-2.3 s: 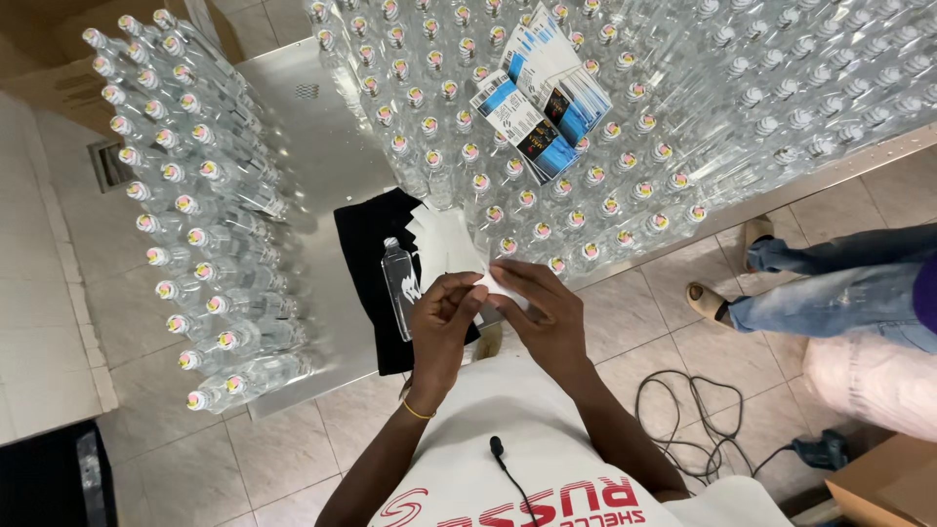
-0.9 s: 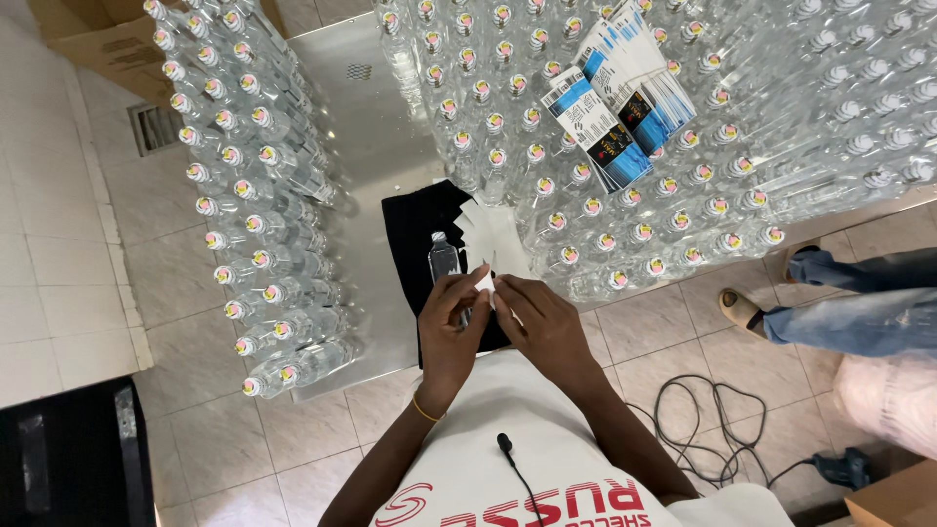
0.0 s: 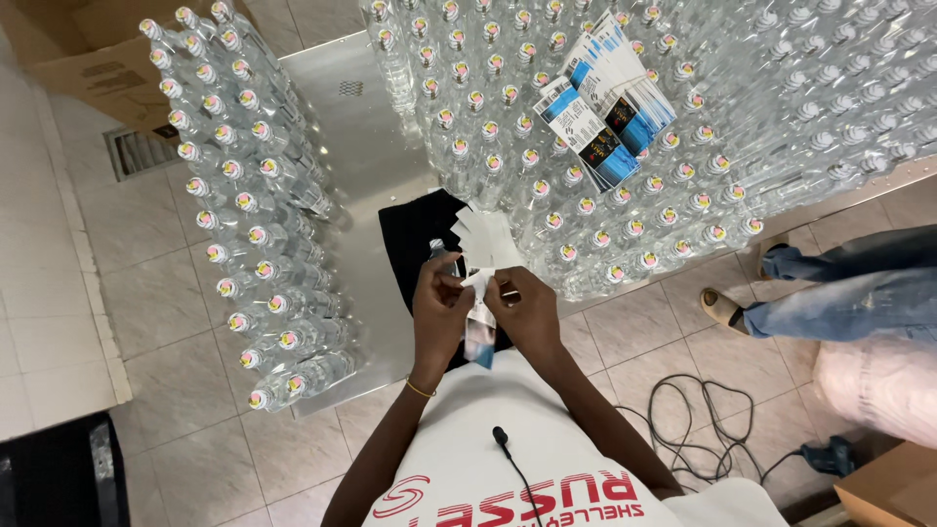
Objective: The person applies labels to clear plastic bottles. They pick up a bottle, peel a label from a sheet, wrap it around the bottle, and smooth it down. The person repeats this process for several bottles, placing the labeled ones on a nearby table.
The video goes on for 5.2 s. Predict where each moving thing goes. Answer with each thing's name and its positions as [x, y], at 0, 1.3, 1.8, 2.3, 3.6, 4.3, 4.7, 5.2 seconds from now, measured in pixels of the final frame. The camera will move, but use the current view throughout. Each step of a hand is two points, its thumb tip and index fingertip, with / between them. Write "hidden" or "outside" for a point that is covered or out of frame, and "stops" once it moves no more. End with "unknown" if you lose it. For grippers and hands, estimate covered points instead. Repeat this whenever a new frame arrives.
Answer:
blue, black and white label: [480, 325] [475, 307] [491, 308] [500, 324] [474, 311] [447, 299] [446, 316] [455, 319]
white label backing paper: [480, 285] [507, 254] [507, 254] [507, 254] [507, 254] hidden hidden hidden
left hand: [467, 287]/[454, 252] [468, 298]/[463, 282] [502, 329]/[487, 279] [490, 294]/[506, 282] [457, 288]/[476, 306] [430, 298]/[427, 307] [430, 314]/[436, 325] [440, 318]/[437, 323]
right hand: [491, 283]/[495, 281] [490, 306]/[486, 297] [495, 309]/[494, 300] [499, 304]/[494, 296] [488, 354]/[480, 345] [538, 300]/[532, 286] [471, 316]/[473, 321] [474, 314]/[479, 323]

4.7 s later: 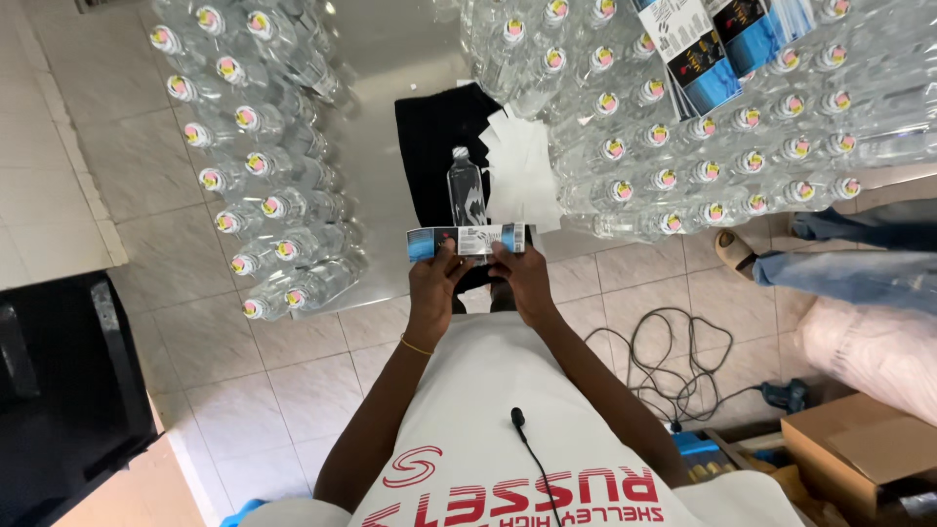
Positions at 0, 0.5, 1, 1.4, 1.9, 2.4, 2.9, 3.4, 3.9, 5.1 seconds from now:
clear plastic bottle: [466, 198] [466, 198] [466, 198] [466, 198] [466, 198] [463, 205] [436, 265] [491, 248] [487, 253] [432, 228]
blue, black and white label: [468, 240] [475, 241] [475, 243] [474, 244] [472, 243] [469, 238] [501, 283] [528, 253] [519, 265] [468, 256]
left hand: [452, 239]/[457, 250] [459, 239]/[454, 243] [461, 241]/[454, 244] [459, 242]/[455, 246] [458, 241]/[453, 243] [456, 247]/[454, 245] [406, 289]/[405, 200] [508, 233]/[473, 208] [520, 247]/[473, 211] [451, 227]/[427, 174]
right hand: [495, 243]/[495, 247] [497, 238]/[500, 248] [497, 244]/[499, 247] [496, 244]/[498, 246] [487, 240]/[489, 242] [484, 240]/[492, 230] [514, 296]/[520, 211] [516, 285]/[547, 229] [500, 289]/[509, 210] [446, 278]/[457, 207]

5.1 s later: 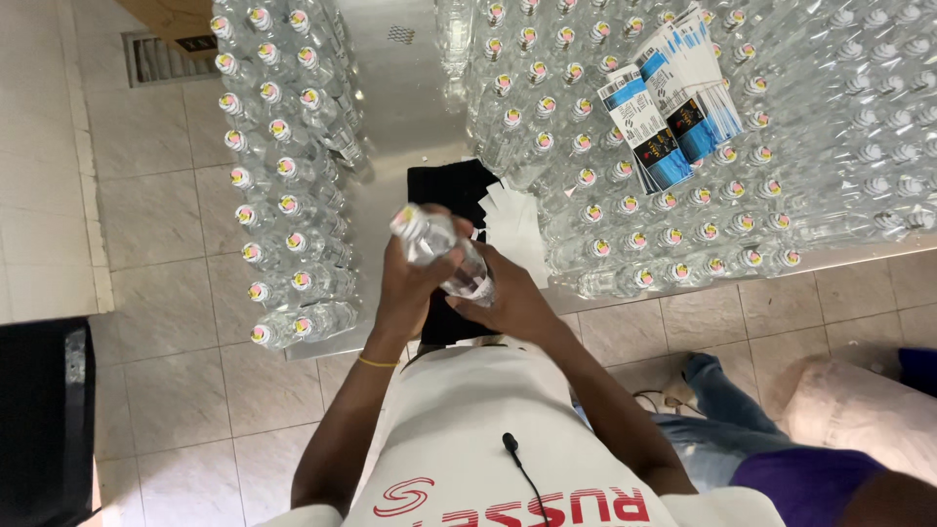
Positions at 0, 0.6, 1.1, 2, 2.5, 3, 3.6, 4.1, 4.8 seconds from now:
clear plastic bottle: [444, 255] [512, 216] [472, 255] [367, 187] [334, 151] stops
blue, black and white label: [471, 284] [460, 238] [438, 262] [368, 197] hidden hidden hidden hidden hidden
clear plastic bottle: hidden hidden hidden hidden hidden hidden [548, 154] [529, 194] [510, 260]
blue, black and white label: hidden hidden hidden hidden hidden [637, 106] [644, 106] [632, 153] [515, 258]
left hand: [461, 252]/[443, 210] [478, 285]/[451, 249] [456, 285]/[421, 244] [411, 241]/[353, 230] [420, 266]/[388, 247] [482, 190]/[470, 171] [540, 190]/[530, 157] [486, 215]/[440, 194] [470, 231]/[464, 222]
right hand: [450, 306]/[463, 246] [465, 272]/[476, 215] [439, 297]/[446, 226] [352, 207]/[371, 171] [333, 173]/[346, 135] [490, 207]/[505, 180] [640, 151]/[649, 133] [649, 205]/[649, 196] [535, 275]/[534, 263]

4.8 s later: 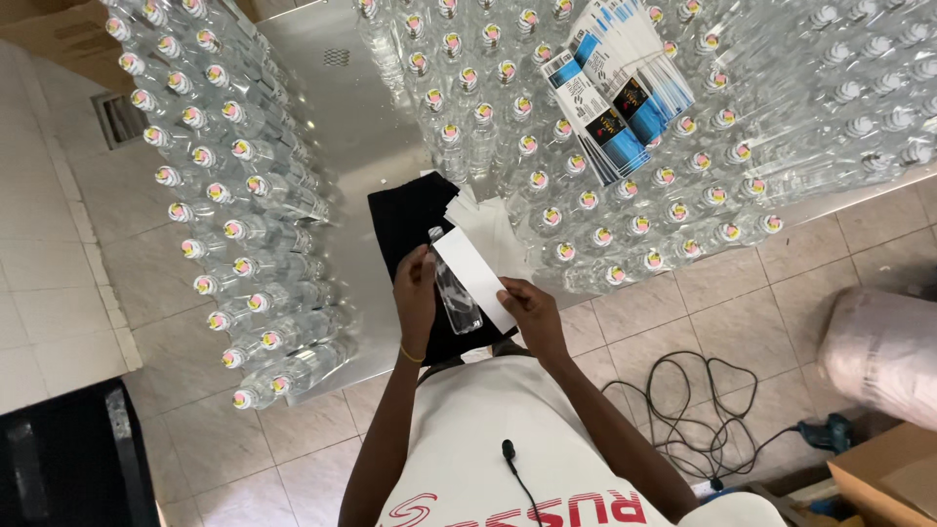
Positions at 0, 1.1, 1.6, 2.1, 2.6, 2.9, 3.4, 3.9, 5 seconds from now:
clear plastic bottle: [455, 293] [431, 288] stops
blue, black and white label: [476, 277] [475, 316] [481, 305] [490, 305] [493, 293] [485, 292] [515, 298] [490, 270] [489, 309]
left hand: [428, 255]/[423, 245] [446, 297]/[450, 293] [462, 300]/[461, 279] [473, 292]/[471, 281] [474, 290]/[470, 275] [474, 286]/[471, 275] [483, 286]/[478, 243] [453, 291]/[443, 278] [467, 303]/[467, 291]
right hand: [499, 291]/[497, 277] [449, 311]/[452, 289] [470, 313]/[480, 282] [480, 315]/[487, 288] [482, 307]/[498, 270] [479, 306]/[481, 275] [511, 276]/[519, 247] [513, 293]/[535, 267] [478, 319]/[486, 294]

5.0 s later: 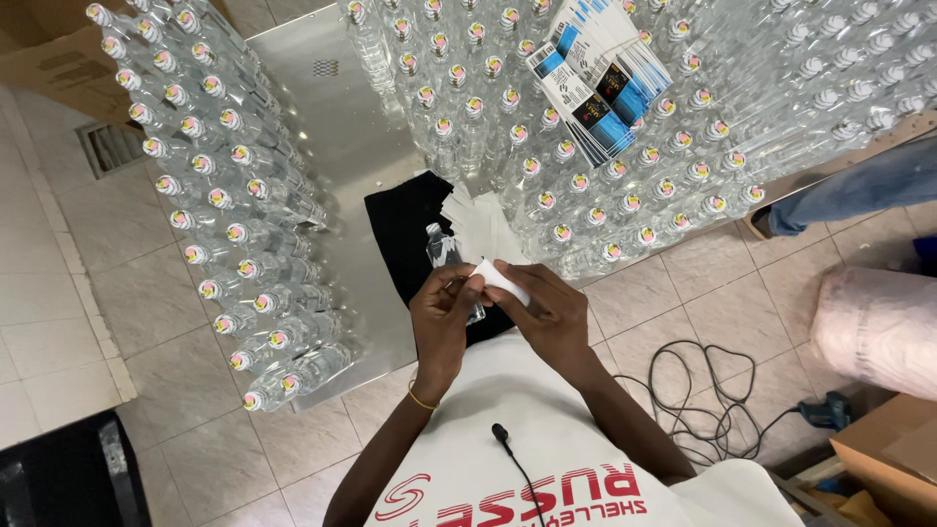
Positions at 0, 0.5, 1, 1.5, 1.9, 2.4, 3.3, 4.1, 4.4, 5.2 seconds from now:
blue, black and white label: [502, 281] [505, 291] [514, 278] [503, 279] [502, 281] [516, 307] [507, 289] [553, 273] [521, 275] [529, 288]
left hand: [478, 281]/[477, 270] [485, 285]/[489, 279] [497, 287]/[494, 272] [487, 278]/[485, 271] [482, 273]/[479, 268] [474, 272]/[473, 267] [496, 256]/[488, 245] [506, 287]/[498, 260] [500, 293]/[490, 276] [504, 282]/[503, 276]
right hand: [491, 293]/[498, 267] [491, 301]/[496, 272] [519, 282]/[526, 247] [499, 292]/[499, 261] [500, 295]/[501, 265] [521, 286]/[514, 257] [521, 268]/[518, 273] [506, 305]/[503, 282] [516, 295]/[520, 261] [527, 300]/[533, 271]

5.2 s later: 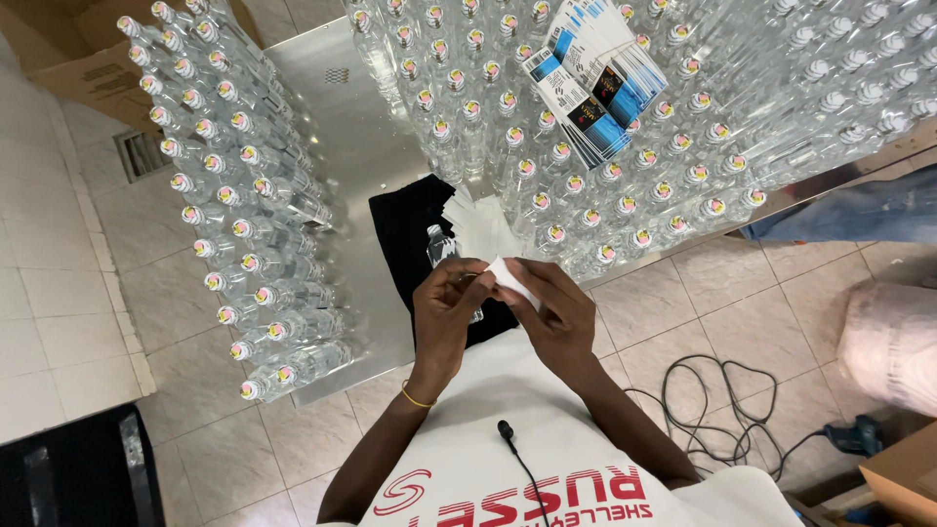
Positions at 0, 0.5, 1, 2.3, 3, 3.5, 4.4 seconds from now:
blue, black and white label: [511, 283] [506, 286] [505, 281] [535, 256] [504, 258] [502, 264] [495, 245]
left hand: [487, 276]/[488, 271] [484, 281]/[489, 272] [487, 278]/[486, 266] [521, 272]/[514, 265] [502, 266]/[494, 261] [489, 270]/[488, 260] [506, 278]/[500, 247]
right hand: [508, 294]/[513, 264] [499, 291]/[505, 264] [505, 288]/[514, 261] [559, 260]/[566, 234] [521, 285]/[522, 260] [526, 284]/[516, 262] [511, 286]/[505, 274]

